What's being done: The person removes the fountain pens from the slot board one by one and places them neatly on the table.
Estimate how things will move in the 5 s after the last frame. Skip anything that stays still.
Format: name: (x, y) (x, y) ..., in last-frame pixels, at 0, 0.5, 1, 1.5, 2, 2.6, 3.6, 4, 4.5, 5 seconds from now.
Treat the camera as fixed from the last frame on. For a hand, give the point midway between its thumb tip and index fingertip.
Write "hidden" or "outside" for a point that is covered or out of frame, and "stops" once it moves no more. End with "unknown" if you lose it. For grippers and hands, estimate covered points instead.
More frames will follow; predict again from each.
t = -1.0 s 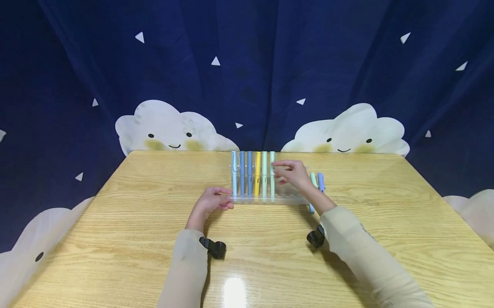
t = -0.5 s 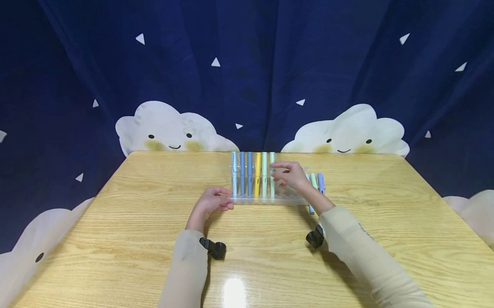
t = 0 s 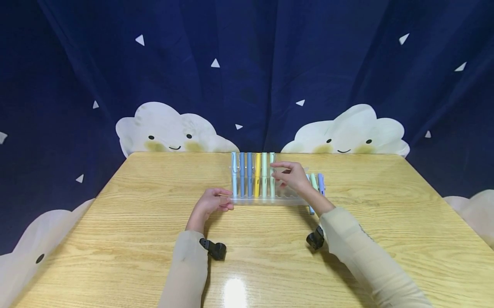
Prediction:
pale green fountain pen: (272, 175) (274, 173) (276, 171) (282, 171) (291, 174) (302, 178) (324, 180) (330, 184) (331, 188) (331, 192)
right hand: (274, 169) (276, 166) (278, 163) (284, 163) (292, 165) (302, 169) (325, 170) (329, 173) (331, 178) (332, 183)

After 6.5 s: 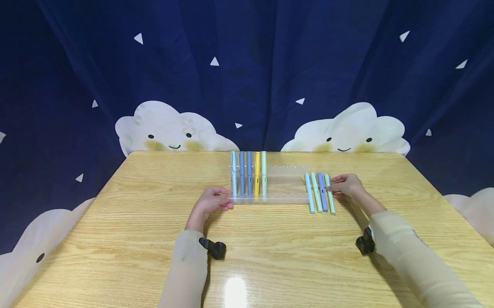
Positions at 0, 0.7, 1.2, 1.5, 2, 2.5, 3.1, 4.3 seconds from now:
right hand: (331, 185) (333, 180) (332, 173) (331, 170) (319, 170) (305, 171) (288, 172) (267, 175)

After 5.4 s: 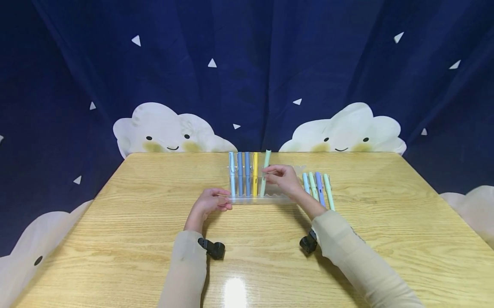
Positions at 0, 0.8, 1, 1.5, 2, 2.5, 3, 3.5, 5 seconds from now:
pale green fountain pen: (265, 174) (279, 169) (282, 171) (292, 174) (309, 174) (322, 178) (335, 180) (338, 183) (335, 191)
right hand: (267, 173) (279, 168) (282, 169) (292, 172) (309, 171) (322, 172) (336, 171) (339, 175) (336, 184)

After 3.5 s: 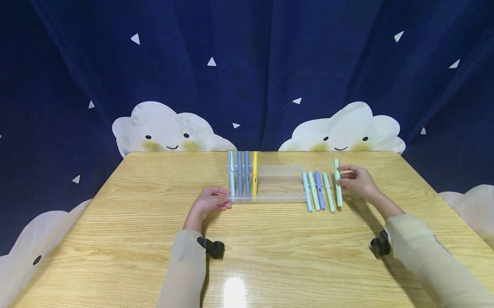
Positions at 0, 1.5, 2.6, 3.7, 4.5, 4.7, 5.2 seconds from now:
right hand: (339, 174) (335, 183) (338, 175) (316, 168) (290, 170) (283, 171) (269, 172)

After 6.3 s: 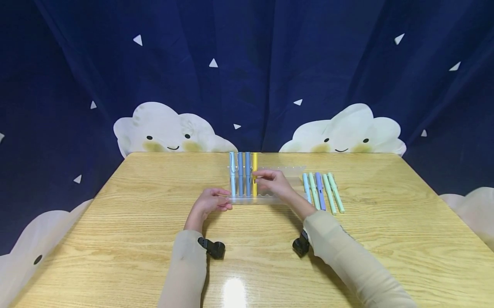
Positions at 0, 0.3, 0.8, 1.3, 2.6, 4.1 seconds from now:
yellow fountain pen: (255, 175) (255, 175) (256, 175) (259, 174) (285, 178) (328, 185)
right hand: (257, 177) (256, 178) (257, 178) (261, 173) (285, 170) (328, 175)

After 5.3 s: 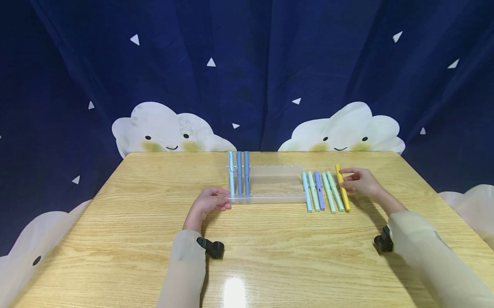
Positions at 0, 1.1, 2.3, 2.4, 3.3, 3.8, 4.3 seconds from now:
right hand: (342, 178) (340, 182) (337, 174) (336, 173) (315, 165) (300, 167) (284, 167)

